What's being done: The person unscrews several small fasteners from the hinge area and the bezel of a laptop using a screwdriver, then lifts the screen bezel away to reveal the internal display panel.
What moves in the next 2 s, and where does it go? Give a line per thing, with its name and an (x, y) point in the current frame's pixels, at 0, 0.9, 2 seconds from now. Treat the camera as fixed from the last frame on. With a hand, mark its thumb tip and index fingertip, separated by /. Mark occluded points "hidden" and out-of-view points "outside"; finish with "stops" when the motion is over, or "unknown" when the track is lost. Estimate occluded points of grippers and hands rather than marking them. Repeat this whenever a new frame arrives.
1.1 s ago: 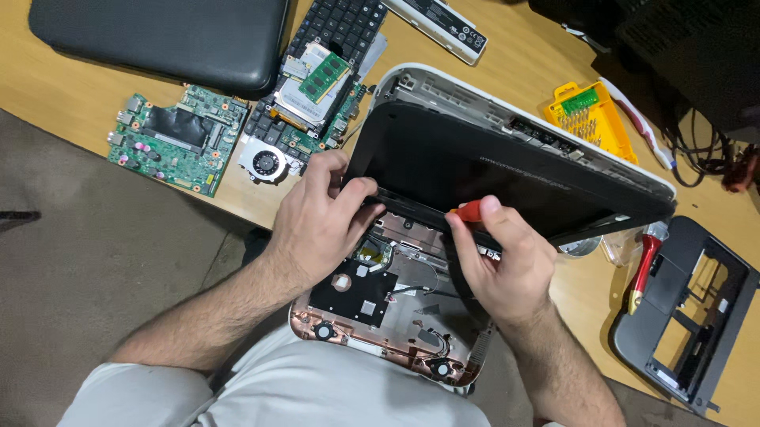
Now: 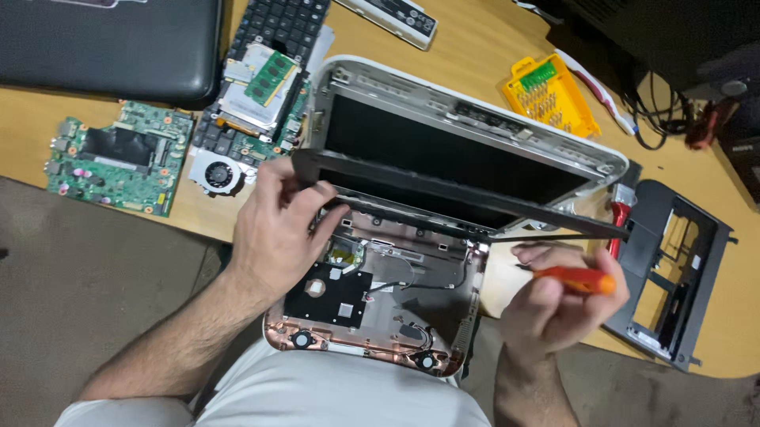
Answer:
black plastic screen bezel: (457, 204) (381, 315) (580, 250)
orange-handled screwdriver: (570, 279) (519, 319) (603, 393)
left hand: (344, 209)/(326, 188) (307, 239)/(314, 233) (397, 304)/(417, 262)
right hand: (551, 280)/(592, 259) (486, 289)/(480, 286) (564, 371)/(580, 365)

